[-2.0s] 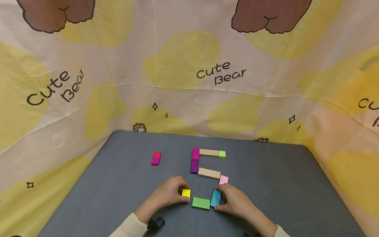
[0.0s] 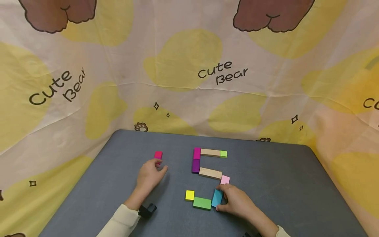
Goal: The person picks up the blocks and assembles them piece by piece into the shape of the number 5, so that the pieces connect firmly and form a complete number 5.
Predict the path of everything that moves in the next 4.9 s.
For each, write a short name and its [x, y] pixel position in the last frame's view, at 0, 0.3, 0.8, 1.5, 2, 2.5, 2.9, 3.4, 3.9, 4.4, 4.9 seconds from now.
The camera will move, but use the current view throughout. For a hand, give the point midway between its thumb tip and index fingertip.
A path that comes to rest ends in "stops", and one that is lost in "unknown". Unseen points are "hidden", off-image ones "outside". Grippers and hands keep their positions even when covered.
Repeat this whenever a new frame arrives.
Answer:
magenta cube block: [158, 161] [157, 161] [157, 161] [157, 161] [156, 162] [164, 169] [177, 176] [184, 184] [185, 186] stops
left hand: [163, 165] [156, 161] [154, 161] [153, 163] [153, 164] [162, 169] [174, 178] [182, 184] [183, 187] stops

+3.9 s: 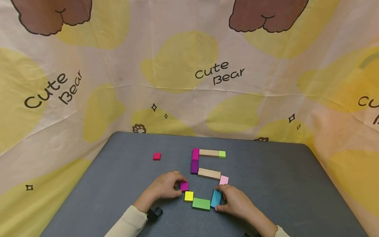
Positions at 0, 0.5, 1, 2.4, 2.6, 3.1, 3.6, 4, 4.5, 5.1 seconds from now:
red cube block: [157, 156] [157, 156] [157, 156] [157, 156] [157, 156] [157, 156] [159, 157] [161, 162] [167, 170] [176, 176]
left hand: [181, 188] [182, 189] [183, 188] [157, 156] [157, 156] [157, 157] [159, 159] [162, 164] [168, 171] [176, 178]

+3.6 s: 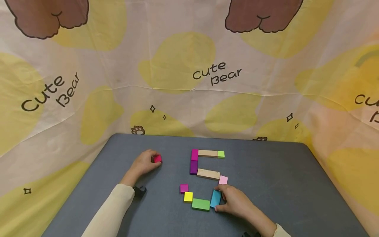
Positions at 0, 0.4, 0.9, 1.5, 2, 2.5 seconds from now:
red cube block: [158, 159] [160, 163] [166, 171] [175, 177] [178, 180] [178, 181]
left hand: [158, 160] [161, 165] [167, 172] [175, 179] [178, 181] [178, 183]

